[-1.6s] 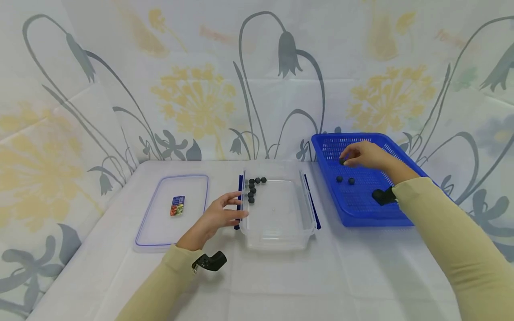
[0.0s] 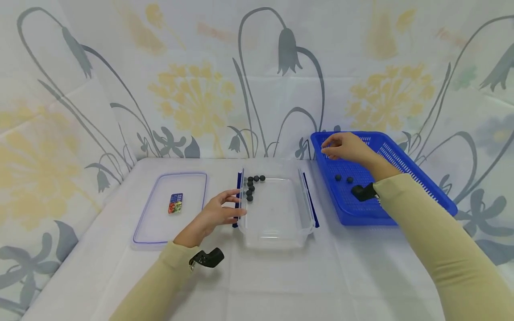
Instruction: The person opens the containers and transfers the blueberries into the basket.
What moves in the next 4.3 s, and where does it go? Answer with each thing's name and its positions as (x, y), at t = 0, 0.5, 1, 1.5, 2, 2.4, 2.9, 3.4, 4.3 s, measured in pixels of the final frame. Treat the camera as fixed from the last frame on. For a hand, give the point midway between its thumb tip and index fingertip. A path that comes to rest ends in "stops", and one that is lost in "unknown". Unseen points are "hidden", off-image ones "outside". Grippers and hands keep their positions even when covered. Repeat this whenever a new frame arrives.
blueberry: (250, 198) (250, 198) (250, 198) (250, 198) (250, 198) (250, 198) (249, 212) (247, 204) (285, 159)
right hand: (325, 151) (300, 153) (277, 160) (256, 178) (255, 193) (256, 197) (254, 211) (251, 205) (289, 162)

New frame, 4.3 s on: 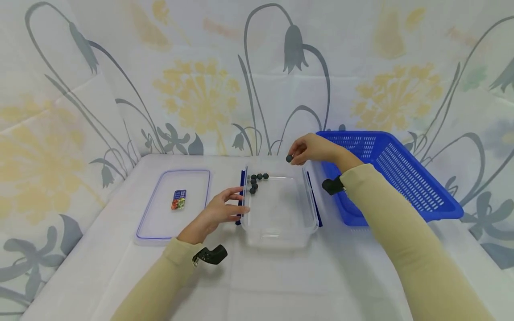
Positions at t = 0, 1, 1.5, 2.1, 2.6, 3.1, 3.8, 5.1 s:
blueberry: (289, 158) (362, 164) (374, 171) (381, 172) stops
right hand: (293, 161) (362, 167) (374, 173) (363, 166) (336, 161) (312, 160) (278, 166) (258, 190)

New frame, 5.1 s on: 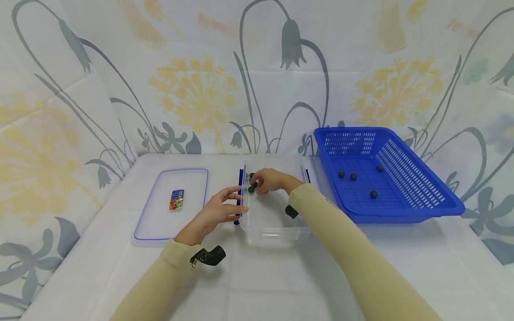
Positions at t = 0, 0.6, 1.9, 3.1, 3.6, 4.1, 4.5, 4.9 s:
blueberry: (251, 189) (251, 194) (289, 147) (366, 160) (372, 167) (345, 185) hidden hidden
right hand: (257, 190) (255, 194) (292, 148) (366, 162) (372, 169) (364, 155) (347, 149) (320, 148)

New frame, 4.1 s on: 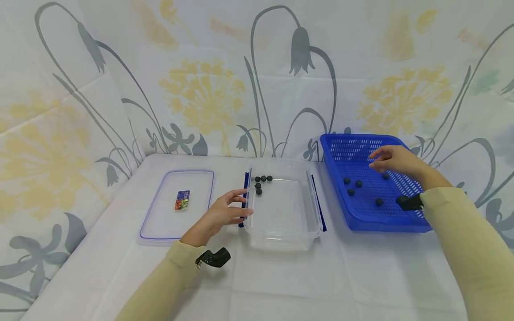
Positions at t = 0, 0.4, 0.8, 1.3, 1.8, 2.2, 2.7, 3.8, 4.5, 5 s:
blueberry: (259, 192) (259, 192) (259, 192) (259, 192) (259, 192) (259, 192) (259, 192) (258, 199) (274, 162) (307, 155)
right hand: (370, 162) (354, 156) (327, 154) (296, 157) (272, 168) (263, 176) (263, 189) (261, 198) (276, 165) (310, 156)

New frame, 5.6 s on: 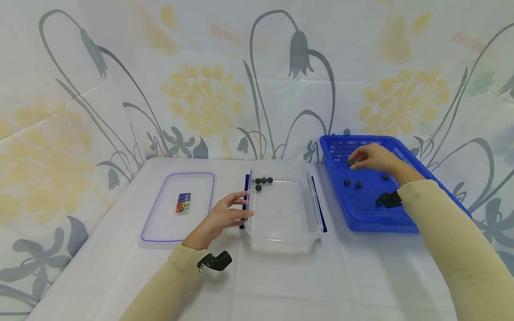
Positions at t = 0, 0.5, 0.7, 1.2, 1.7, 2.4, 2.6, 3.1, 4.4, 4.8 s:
blueberry: (351, 163) (372, 181) (374, 180) (361, 189) stops
blueberry: (259, 187) (259, 187) (259, 187) (259, 187) (259, 187) (259, 187) (259, 187) (259, 187) (259, 187) (263, 168)
right hand: (351, 165) (372, 183) (375, 182) (366, 167) (339, 157) (302, 160) (291, 164) (270, 177) (263, 188) (266, 170)

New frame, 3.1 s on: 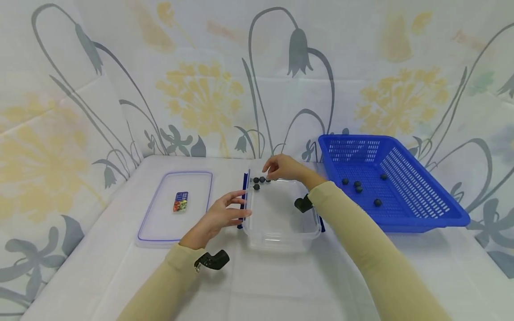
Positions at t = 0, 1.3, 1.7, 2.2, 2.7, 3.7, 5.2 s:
blueberry: (256, 186) (257, 186) (261, 167) (290, 155) (318, 154) (373, 174) hidden
right hand: (268, 176) (261, 188) (264, 169) (293, 157) (320, 156) (374, 176) (329, 158)

